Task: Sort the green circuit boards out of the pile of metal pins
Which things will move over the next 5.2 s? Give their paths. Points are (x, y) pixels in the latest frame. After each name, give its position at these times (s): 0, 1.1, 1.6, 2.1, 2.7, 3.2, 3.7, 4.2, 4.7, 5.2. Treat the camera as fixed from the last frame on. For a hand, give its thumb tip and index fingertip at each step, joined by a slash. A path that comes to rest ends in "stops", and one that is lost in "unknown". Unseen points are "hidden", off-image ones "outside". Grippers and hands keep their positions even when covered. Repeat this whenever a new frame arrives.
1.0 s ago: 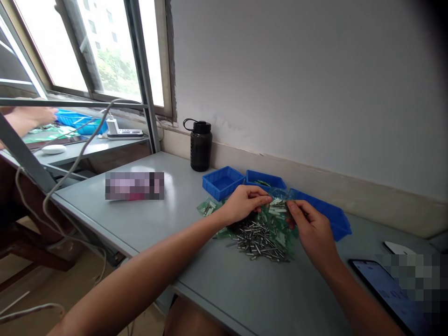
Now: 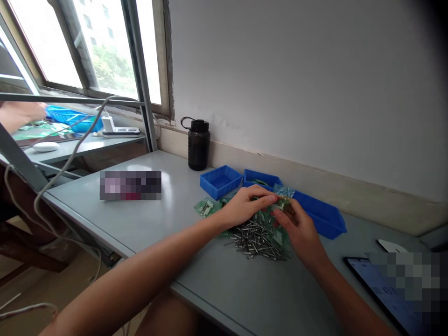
small green circuit board packet: (282, 197) (274, 201) (268, 196) (257, 182) (261, 184) hidden hidden hidden hidden hidden
left hand: (277, 200)/(281, 201) (268, 199)/(268, 200) (258, 196)/(261, 194) (251, 206)/(251, 206) (256, 204)/(259, 203) (266, 208)/(265, 199) (266, 196)/(262, 191) (268, 201)/(262, 203) (270, 208)/(263, 206) (273, 214)/(264, 209)
right hand: (276, 207)/(273, 199) (281, 204)/(281, 204) (278, 196)/(278, 198) (263, 180)/(262, 175) (275, 218)/(277, 216) (280, 202)/(274, 200) (275, 201)/(272, 203) (273, 206)/(269, 203) (271, 208)/(270, 205) (275, 210)/(269, 204)

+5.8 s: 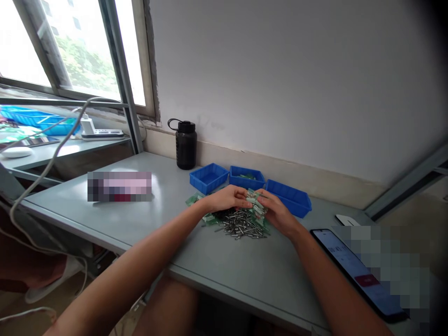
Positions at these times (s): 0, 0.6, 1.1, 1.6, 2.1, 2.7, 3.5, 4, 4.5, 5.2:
small green circuit board packet: (255, 201) (253, 197) (250, 195) (252, 191) stops
left hand: (254, 206)/(251, 206) (253, 192)/(252, 194) (252, 188)/(250, 191) (254, 191)/(244, 192) (255, 192)/(243, 193) (252, 188)/(244, 191) (251, 186)/(242, 195) stops
right hand: (256, 196)/(255, 200) (258, 192)/(260, 199) (255, 191)/(260, 202) (258, 188)/(260, 200) (260, 186)/(259, 198) (257, 190)/(256, 194) stops

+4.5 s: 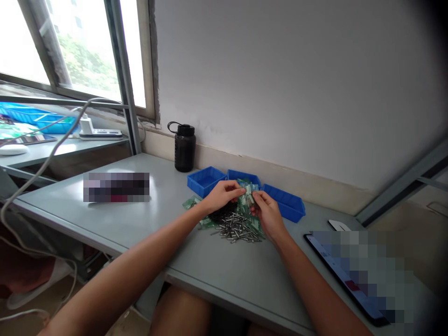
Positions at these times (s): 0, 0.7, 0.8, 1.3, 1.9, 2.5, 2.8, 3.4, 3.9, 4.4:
left hand: (246, 191)/(240, 197) (245, 191)/(237, 197) (245, 191)/(238, 197) (243, 186)/(235, 194) (243, 186)/(233, 195) (245, 194)/(236, 196) (245, 194)/(236, 196) (245, 197)/(245, 196) (248, 196)/(252, 190) (247, 196)/(244, 191)

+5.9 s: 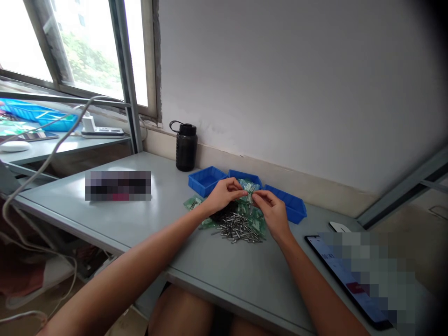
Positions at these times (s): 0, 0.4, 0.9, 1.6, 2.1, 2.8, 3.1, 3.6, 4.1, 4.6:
small green circuit board packet: (250, 191) (249, 192) (248, 190) (252, 191) (250, 191) (252, 192) (251, 192) (250, 192) (248, 194) (243, 181)
left hand: (248, 192)/(241, 193) (248, 192)/(245, 190) (249, 192)/(247, 177) (248, 193)/(248, 195) (246, 191)/(243, 196) (246, 200)/(251, 199) (245, 191)/(248, 184) (246, 192)/(246, 184) (241, 190)/(241, 191) (233, 194)/(234, 196)
right hand: (255, 195)/(254, 195) (256, 195)/(256, 194) (253, 196)/(251, 192) (255, 194)/(250, 191) (255, 194)/(252, 199) (248, 198)/(247, 191) (253, 194)/(248, 195) (251, 197)/(249, 194) (254, 192)/(251, 192) (247, 178)/(247, 170)

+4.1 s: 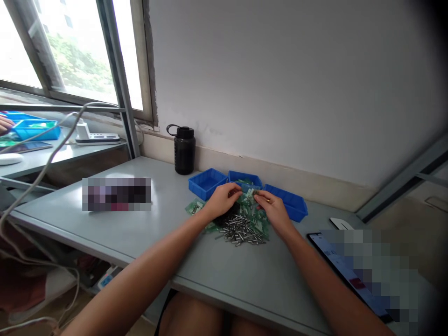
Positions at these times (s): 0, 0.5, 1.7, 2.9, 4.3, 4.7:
small green circuit board packet: (249, 195) (243, 182) (243, 182) hidden hidden hidden
left hand: (242, 192)/(242, 193) (234, 196)/(235, 198) (243, 204)/(243, 206) (249, 200)/(249, 199) (251, 201)/(248, 203) (251, 201)/(249, 206)
right hand: (255, 194)/(252, 193) (247, 180)/(246, 171) (249, 212)/(245, 212) (262, 196)/(258, 198) (253, 204)/(250, 202) (252, 205)/(249, 198)

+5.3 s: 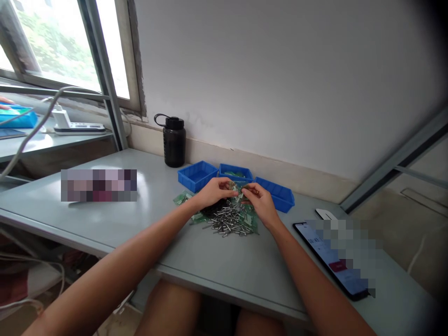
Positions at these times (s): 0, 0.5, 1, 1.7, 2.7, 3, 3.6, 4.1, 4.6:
left hand: (239, 194)/(231, 193) (237, 188)/(234, 191) (238, 188)/(232, 192) (238, 186)/(232, 192) (236, 184)/(228, 192) (237, 189)/(233, 190) stops

